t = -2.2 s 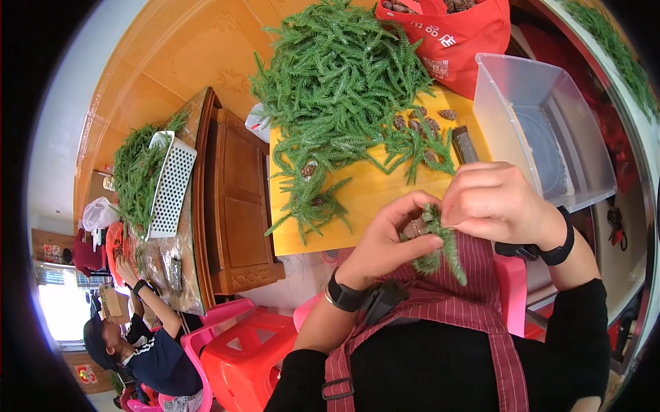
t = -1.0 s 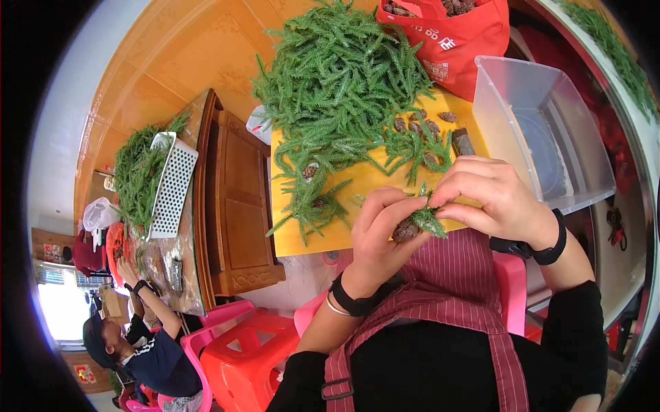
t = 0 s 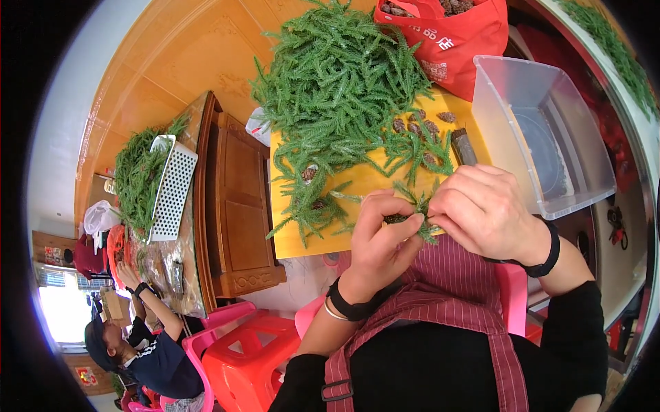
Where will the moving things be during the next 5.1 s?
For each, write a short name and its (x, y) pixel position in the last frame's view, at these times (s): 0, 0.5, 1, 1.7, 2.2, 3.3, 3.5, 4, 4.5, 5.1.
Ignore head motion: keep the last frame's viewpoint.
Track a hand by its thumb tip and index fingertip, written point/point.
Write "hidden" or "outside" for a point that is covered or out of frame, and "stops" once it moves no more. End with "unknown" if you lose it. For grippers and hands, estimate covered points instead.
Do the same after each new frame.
green pine sprig with pine cone: (416, 212) (422, 228) (427, 243) (425, 232) (413, 204) (418, 206) (419, 206) (419, 202) (421, 200) (423, 218)
left hand: (416, 227)/(418, 219) (425, 244)/(412, 215) (417, 238)/(416, 213) (426, 225)/(420, 203) (415, 204)/(411, 184) (408, 199)/(406, 197) (407, 200)/(406, 196) (409, 200)/(407, 195) (408, 205)/(407, 199) (431, 232)/(422, 206)
right hand: (438, 219)/(444, 211) (448, 215)/(439, 205) (444, 228)/(442, 218) (441, 215)/(444, 207) (430, 203)/(425, 191) (422, 193)/(424, 190) (422, 193)/(425, 190) (426, 189)/(428, 188) (431, 191)/(432, 191) (444, 218)/(450, 204)

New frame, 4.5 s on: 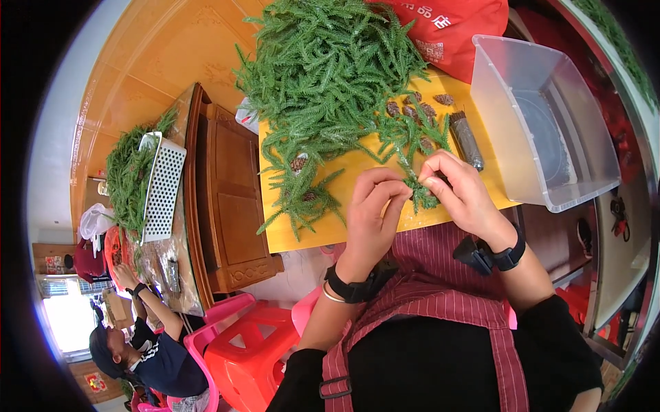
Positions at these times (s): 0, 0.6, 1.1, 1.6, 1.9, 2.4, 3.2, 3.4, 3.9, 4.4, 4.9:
green pine sprig with pine cone: (418, 191) (421, 211) (418, 219) (415, 223) (420, 219) (418, 211) (425, 236) (429, 242) (415, 217) (419, 216) (425, 233)
left hand: (404, 196)/(403, 189) (430, 225)/(419, 198) (425, 223)/(417, 205) (420, 235)/(411, 211) (418, 225)/(415, 210) (415, 217)/(414, 206) (418, 226)/(414, 206) (422, 233)/(417, 215) (425, 221)/(415, 205) (421, 212)/(411, 190) (426, 232)/(415, 211)
right hand: (429, 181)/(429, 181) (444, 212)/(450, 197) (440, 226)/(446, 203) (445, 227)/(453, 208) (445, 220)/(453, 207) (444, 207)/(452, 191) (442, 226)/(444, 219) (445, 237)/(449, 229) (447, 208)/(453, 204) (447, 205)/(449, 198) (452, 218)/(442, 216)

